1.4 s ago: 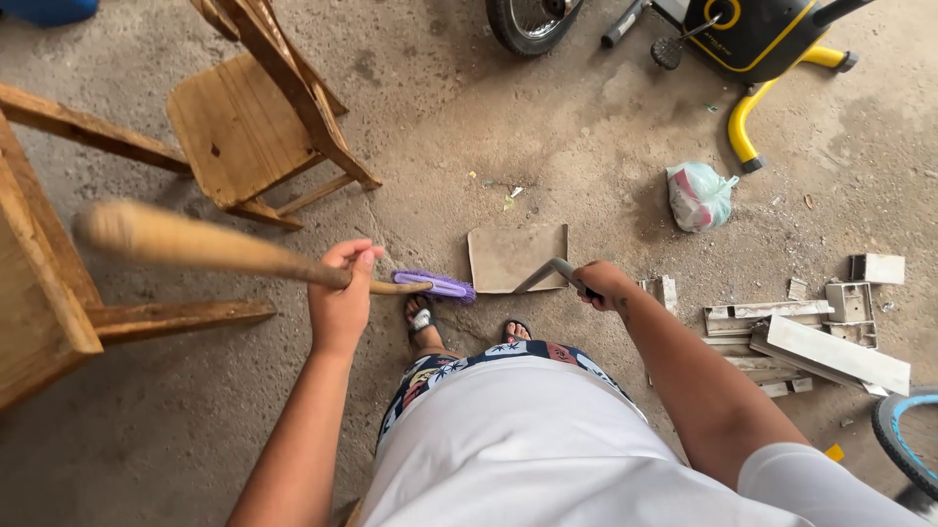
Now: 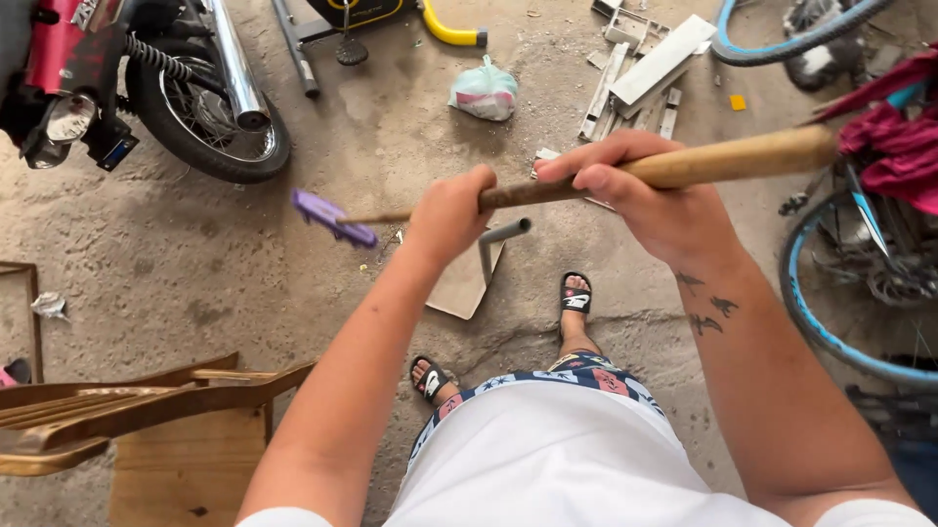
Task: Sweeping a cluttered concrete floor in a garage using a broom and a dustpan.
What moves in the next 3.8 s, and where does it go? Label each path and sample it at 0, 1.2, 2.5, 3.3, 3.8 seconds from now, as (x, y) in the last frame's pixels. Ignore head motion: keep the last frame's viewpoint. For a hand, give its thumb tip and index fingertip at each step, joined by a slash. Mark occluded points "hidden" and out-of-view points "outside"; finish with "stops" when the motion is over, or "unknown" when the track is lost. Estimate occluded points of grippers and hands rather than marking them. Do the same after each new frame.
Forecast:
purple broom with wooden handle: (513, 195) (466, 59) (463, 93) (336, 120) (337, 148)
long-handled metal dustpan: (466, 278) (466, 220) (507, 268) (473, 264) (474, 263)
left hand: (492, 204)/(491, 195) (496, 221)/(498, 246) (557, 234)/(543, 258) (494, 216)/(501, 210) (442, 171)/(449, 174)
right hand: (584, 174)/(575, 188) (475, 32)/(487, 44) (490, 53)/(486, 48) (328, 81)/(321, 74) (318, 115)/(314, 115)

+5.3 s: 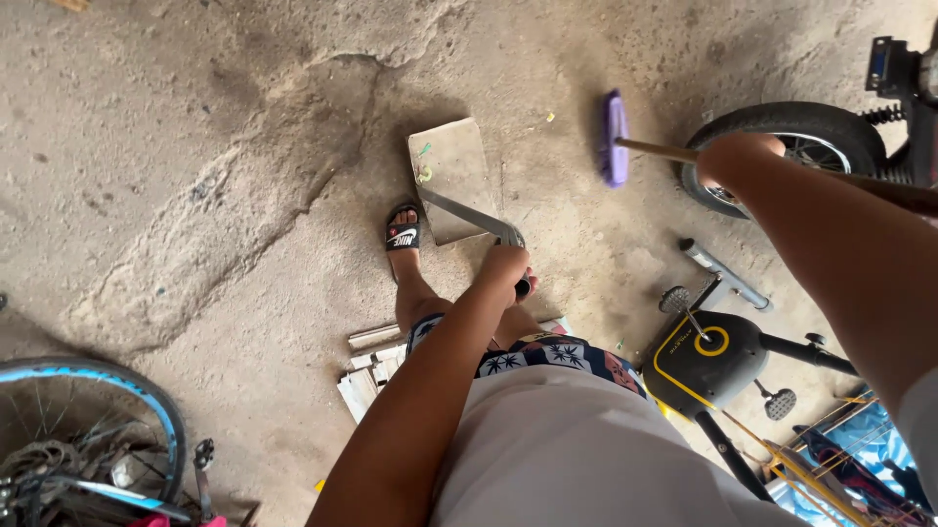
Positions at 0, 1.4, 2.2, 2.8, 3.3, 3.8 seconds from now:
purple broom with wooden handle: (674, 152) (583, 190) (514, 168) (553, 207) (637, 157) (576, 178)
long-handled metal dustpan: (453, 181) (435, 190) (415, 190) (426, 194) (423, 179) (426, 181)
left hand: (520, 263)/(527, 264) (516, 255)/(515, 263) (524, 272)/(515, 267) (509, 249)/(509, 259) (488, 262)/(494, 265) (515, 267)/(512, 279)
right hand: (714, 173)/(720, 177) (645, 212)/(653, 218) (558, 188)/(565, 192) (619, 225)/(626, 236) (671, 179)/(687, 177) (615, 203)/(626, 207)

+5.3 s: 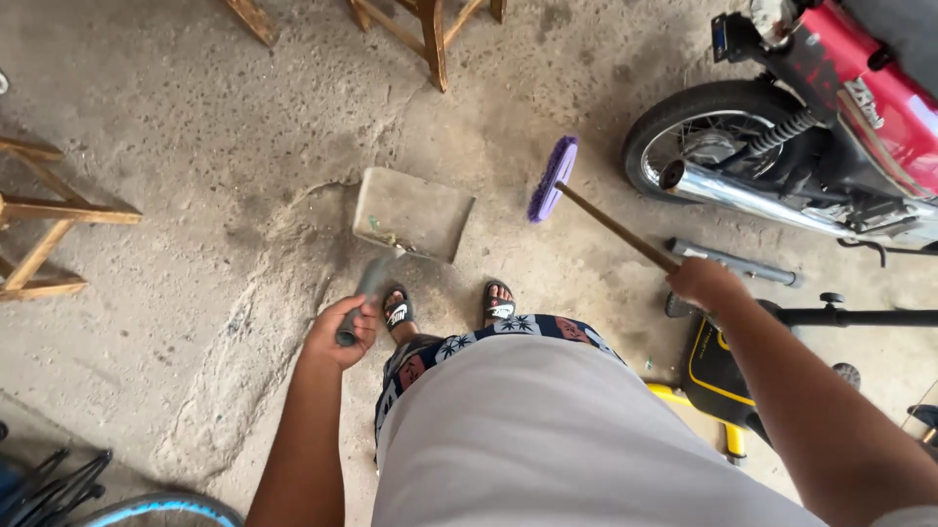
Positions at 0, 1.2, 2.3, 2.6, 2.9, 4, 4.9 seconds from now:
purple broom with wooden handle: (638, 243) (440, 218) (418, 251) (434, 243) (484, 261) (253, 58) (182, 84)
long-handled metal dustpan: (412, 215) (334, 317) (309, 341) (303, 345) (263, 379) (28, 339) outside
left hand: (365, 297)/(369, 302) (371, 343)/(369, 350) (368, 364)/(369, 369) (348, 381)/(359, 385) (311, 435)/(312, 438) (56, 391)/(58, 397) (7, 336)/(14, 341)
right hand: (672, 271)/(686, 284) (469, 208)/(477, 208) (447, 240)/(457, 241) (458, 247)/(476, 237) (541, 259)/(549, 261) (275, 39)/(303, 31) (191, 84)/(220, 74)

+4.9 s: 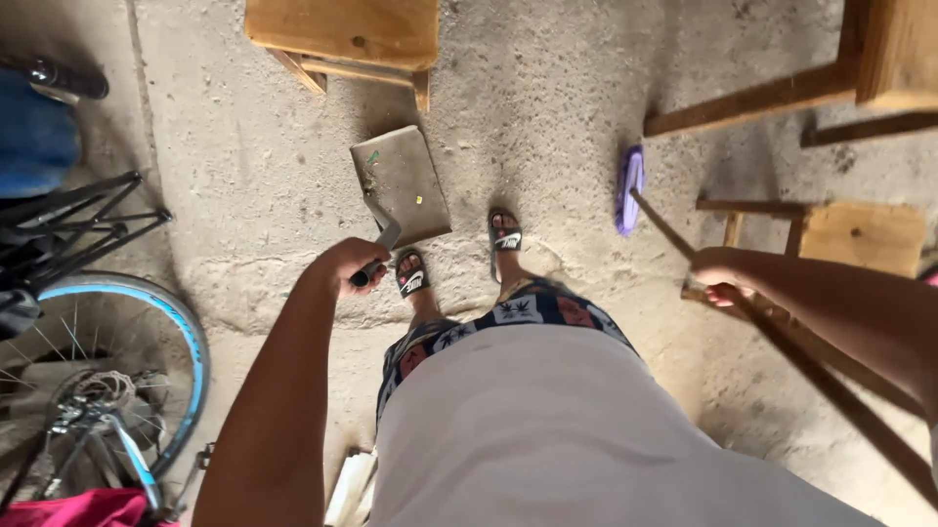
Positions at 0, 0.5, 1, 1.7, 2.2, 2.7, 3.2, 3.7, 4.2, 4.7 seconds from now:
purple broom with wooden handle: (677, 242) (667, 216) (678, 207) (640, 192) (634, 187) (546, 201) (463, 236) (573, 215) (461, 231) (471, 240)
long-handled metal dustpan: (400, 186) (429, 160) (428, 168) (411, 176) (401, 177) (367, 175) (353, 175) (360, 184) (347, 190) (342, 188)
left hand: (385, 258)/(381, 261) (423, 256)/(421, 260) (426, 251)/(425, 256) (426, 250)/(425, 253) (433, 237)/(431, 238) (433, 228)/(436, 234) (409, 225)/(403, 226) (403, 255)/(404, 260) (393, 253)/(396, 256) (388, 250)/(390, 256)
right hand: (696, 273)/(707, 277) (686, 251)/(691, 243) (697, 235)/(707, 234) (663, 226)/(675, 214) (666, 206)/(672, 200) (581, 231)/(578, 227) (490, 263)/(501, 259) (588, 241)/(596, 239) (493, 256)/(502, 249) (511, 267)/(519, 261)

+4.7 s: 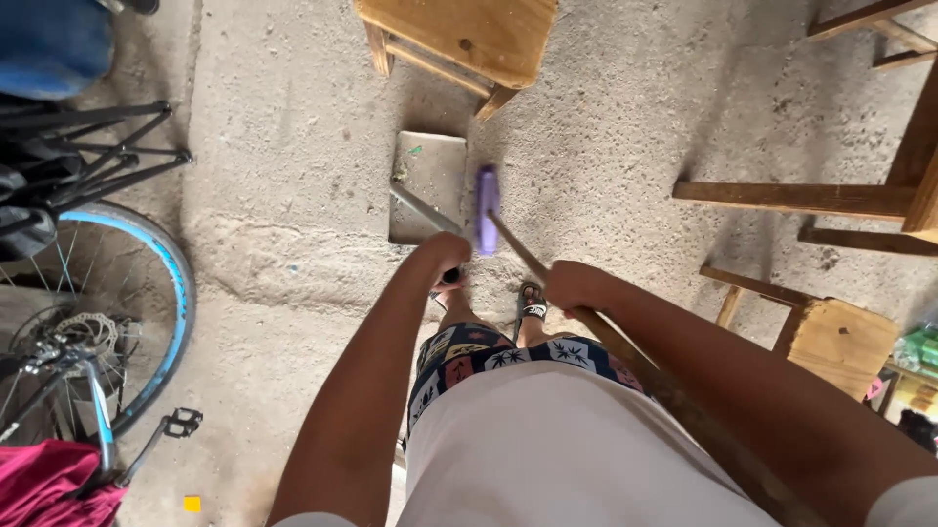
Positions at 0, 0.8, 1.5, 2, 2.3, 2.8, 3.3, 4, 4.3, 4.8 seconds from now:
purple broom with wooden handle: (533, 265) (545, 285) (604, 258) (691, 237) (702, 238) (739, 233) (798, 183) (732, 147) (709, 163) (689, 157)
long-handled metal dustpan: (429, 187) (412, 203) (431, 206) (476, 203) (475, 198) (495, 194) (589, 185) (625, 198) (597, 192) (578, 193)
left hand: (462, 260)/(457, 265) (443, 270)/(442, 274) (442, 282)/(437, 280) (466, 266)/(443, 267) (444, 264)/(428, 267) (440, 265)/(428, 268) (523, 276)/(507, 267) (612, 263)/(594, 267) (592, 272)/(579, 273) (587, 273)/(575, 279)
right hand: (570, 301)/(576, 296) (526, 286)/(534, 279) (617, 278)/(632, 288) (718, 255)/(720, 267) (729, 255)/(731, 265) (771, 252)/(762, 263) (817, 206)/(803, 206) (748, 188)/(746, 185) (725, 208)/(722, 201) (687, 202)/(696, 196)

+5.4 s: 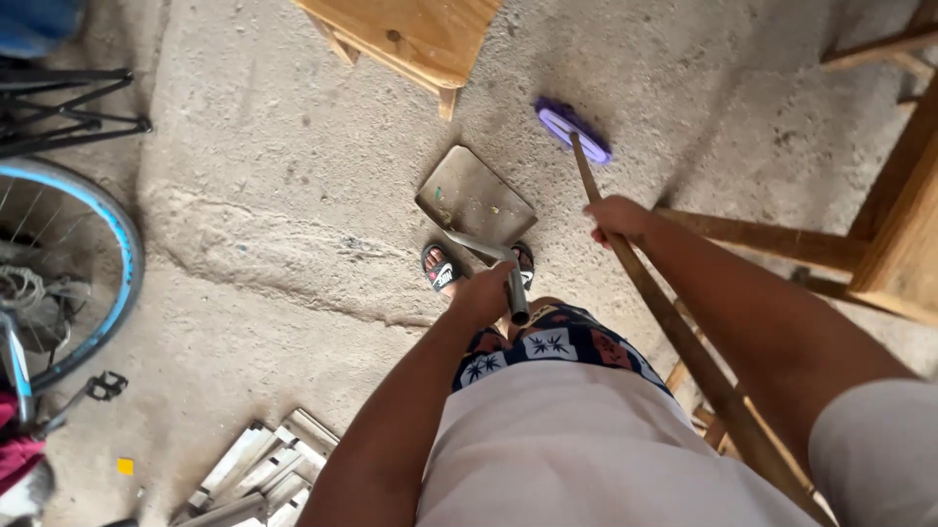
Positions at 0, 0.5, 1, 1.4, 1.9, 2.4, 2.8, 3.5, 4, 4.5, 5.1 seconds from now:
purple broom with wooden handle: (591, 187) (605, 199) (624, 167) (702, 135) (711, 81) (684, 84) (667, 113) (615, 179) (667, 119) (629, 137) (605, 181)
long-handled metal dustpan: (475, 202) (488, 200) (518, 206) (544, 209) (554, 209) (538, 212) (517, 213) (509, 221) (518, 219) (519, 223) (510, 234)
left hand: (500, 291)/(514, 264) (501, 293)/(513, 266) (540, 271)/(546, 240) (553, 255)/(561, 227) (558, 265)/(576, 236) (548, 270)/(570, 240) (547, 267)/(562, 245) (544, 277)/(559, 254) (540, 281)/(560, 253) (543, 277)/(559, 256) (540, 282)/(553, 260)
right hand: (584, 210)/(593, 218) (601, 230)/(603, 210) (616, 204)/(622, 181) (656, 134)/(664, 135) (683, 81)/(677, 95) (656, 89)/(650, 96) (624, 124)/(624, 124) (610, 163)/(621, 158) (692, 79)/(671, 98) (646, 104)/(647, 117) (625, 141)/(631, 153)

